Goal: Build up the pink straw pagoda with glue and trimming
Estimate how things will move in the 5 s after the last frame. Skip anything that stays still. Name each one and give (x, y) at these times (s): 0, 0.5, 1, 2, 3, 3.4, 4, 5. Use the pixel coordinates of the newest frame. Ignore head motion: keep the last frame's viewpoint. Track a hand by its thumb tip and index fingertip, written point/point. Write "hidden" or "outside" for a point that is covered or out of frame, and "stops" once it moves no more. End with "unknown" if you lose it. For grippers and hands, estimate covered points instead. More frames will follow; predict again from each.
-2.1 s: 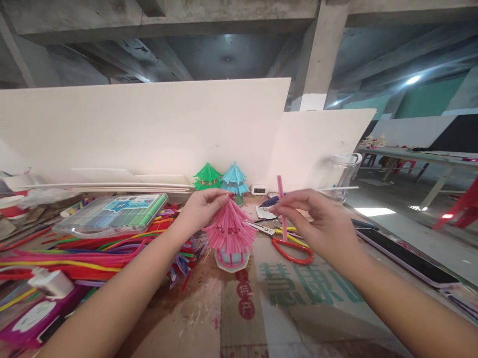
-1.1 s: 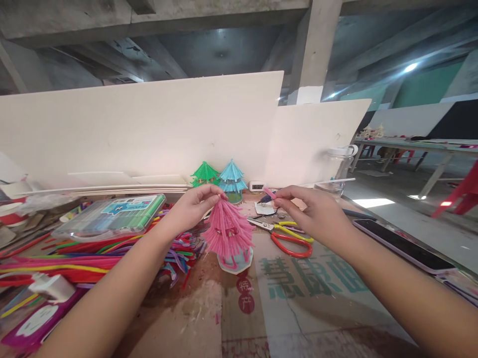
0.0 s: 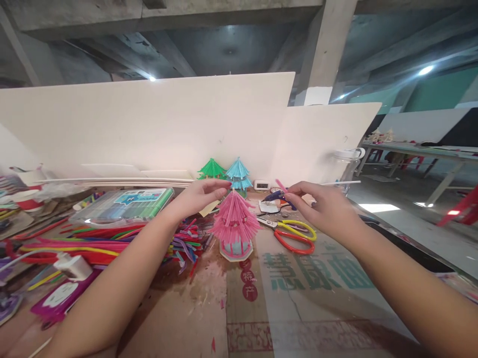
short pink straw piece: (283, 188) (284, 189) (279, 191) (267, 204) (269, 198) (245, 195) (258, 177) (251, 198)
left hand: (231, 190)/(233, 185) (235, 188)/(235, 189) (231, 185)/(230, 188) (231, 185)/(231, 180) (230, 187)/(231, 191) (235, 190)/(236, 195) (238, 191)/(237, 197) (227, 188)/(224, 193)
right hand: (287, 194)/(284, 199) (288, 195)/(287, 199) (282, 197)/(284, 208) (272, 209)/(277, 220) (269, 207)/(264, 203) (246, 207)/(249, 209) (260, 187)/(262, 196) (263, 195)/(258, 198)

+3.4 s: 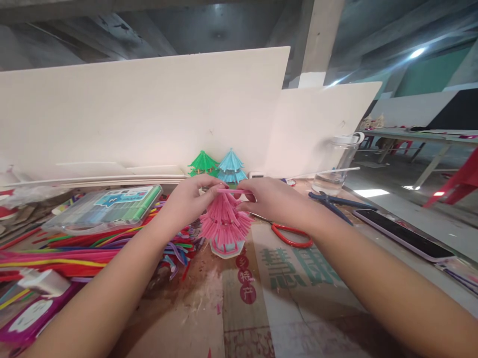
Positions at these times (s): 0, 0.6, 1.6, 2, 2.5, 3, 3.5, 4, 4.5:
pink straw pagoda: (226, 223) (228, 223) (219, 223) (214, 224) (216, 224) (207, 231) (227, 228) (244, 226) (256, 227)
short pink straw piece: (238, 191) (251, 169) (245, 193) (263, 178) (258, 179) (261, 179) (263, 182) (250, 195) hidden
left hand: (226, 186)/(227, 191) (229, 186)/(229, 194) (217, 184)/(214, 189) (212, 182)/(208, 188) (211, 181)/(206, 189) (200, 187)/(196, 192) (218, 181)/(219, 187) (236, 191)/(235, 186) (252, 218)/(253, 201)
right hand: (239, 204)/(243, 206) (253, 181)/(257, 191) (257, 189)/(252, 194) (273, 173)/(270, 182) (273, 176)/(264, 180) (274, 177)/(264, 180) (270, 181)/(264, 186) (249, 198)/(248, 197) (249, 204)/(256, 206)

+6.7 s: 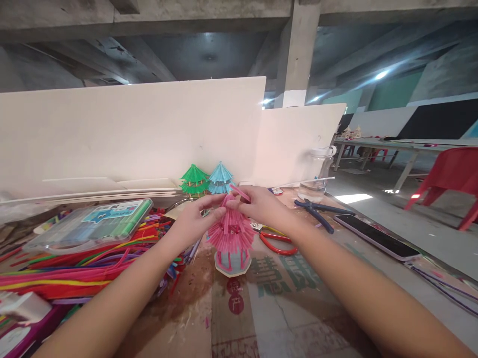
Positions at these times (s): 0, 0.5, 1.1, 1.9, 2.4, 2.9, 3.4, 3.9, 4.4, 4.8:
pink straw pagoda: (232, 236) (225, 238) (210, 229) (205, 233) (205, 233) (204, 232) (203, 231) (207, 231) (215, 243) (215, 244)
short pink straw piece: (240, 192) (238, 196) (223, 198) (219, 201) (218, 202) (218, 202) (222, 191) (224, 189) (224, 191) (218, 204)
left hand: (229, 208)/(228, 197) (221, 200)/(219, 202) (209, 194)/(209, 193) (214, 197)/(215, 200) (214, 197)/(214, 196) (208, 194)/(208, 198) (195, 183)/(195, 181) (201, 195)/(200, 200) (212, 200)/(213, 204) (212, 198)/(211, 204)
right hand: (227, 202)/(231, 206) (228, 204)/(229, 207) (230, 203)/(228, 216) (219, 209)/(231, 227) (221, 208)/(221, 212) (228, 207)/(227, 213) (229, 199)/(236, 208) (232, 197)/(237, 206) (231, 198)/(239, 207) (226, 217)/(223, 213)

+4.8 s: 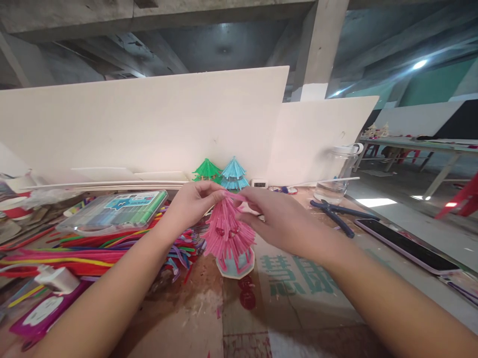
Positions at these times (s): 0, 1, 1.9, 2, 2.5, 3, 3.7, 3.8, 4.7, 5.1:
short pink straw piece: (234, 197) (254, 180) (239, 206) (241, 207) (247, 205) stops
left hand: (228, 191)/(226, 197) (227, 192)/(221, 200) (228, 190)/(221, 198) (229, 190)/(223, 198) (232, 192)/(233, 187) (236, 197)/(237, 188) (238, 202)/(234, 199) stops
right hand: (242, 211)/(238, 207) (252, 191)/(267, 201) (249, 215)/(254, 222) (254, 217)/(260, 226) (259, 221)/(265, 233) (257, 225)/(262, 234) (252, 230)/(255, 235) (251, 232)/(254, 235) (251, 229)/(255, 238) (250, 231)/(254, 240)

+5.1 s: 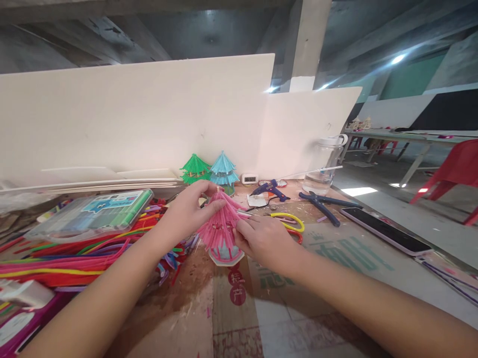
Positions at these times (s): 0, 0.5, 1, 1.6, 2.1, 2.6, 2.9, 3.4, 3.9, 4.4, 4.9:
blue hot glue gun: (268, 188) (268, 188) (268, 188) (268, 188) (268, 188) (268, 188) (268, 188) (266, 183) hidden (269, 212) (266, 217)
left hand: (223, 199)/(219, 197) (222, 194)/(221, 192) (206, 178)/(211, 183) (204, 177)/(206, 170) (205, 177)/(208, 185) unknown
right hand: (238, 229)/(242, 237) (243, 222)/(247, 235) (261, 195)/(266, 206) (277, 219)/(272, 218) (281, 201)/(280, 203) (281, 196)/(282, 199) (278, 197)/(281, 190) (270, 191)/(272, 188) (271, 201)/(267, 202) (266, 232)/(274, 232) (260, 235)/(273, 232)

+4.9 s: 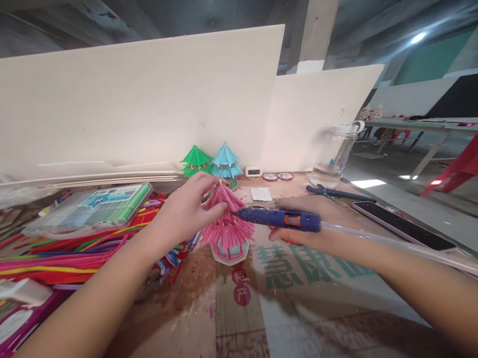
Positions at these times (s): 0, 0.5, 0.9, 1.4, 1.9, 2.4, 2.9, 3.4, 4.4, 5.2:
pink straw pagoda: (228, 224) (228, 224) (227, 223) (227, 223) (227, 224) (227, 224) (226, 224) (226, 224) (219, 231) (223, 231)
blue hot glue gun: (280, 219) (276, 229) (274, 234) (275, 234) (276, 234) (277, 234) (279, 235) (289, 228) (267, 182) (280, 184)
left hand: (223, 203)/(225, 189) (224, 202)/(221, 193) (224, 199)/(218, 196) (225, 199)/(220, 196) (224, 199)/(219, 195) (224, 199)/(219, 194) (224, 199)/(219, 194) (224, 199)/(219, 196) (214, 182)/(220, 167) (219, 195)/(224, 196)
right hand: (266, 233)/(281, 230) (269, 233)/(276, 231) (278, 227)/(280, 234) (281, 227)/(282, 236) (284, 227)/(284, 236) (286, 229)/(284, 235) (288, 230)/(284, 237) (277, 229)/(286, 222) (267, 185)/(268, 181) (253, 184)/(240, 177)

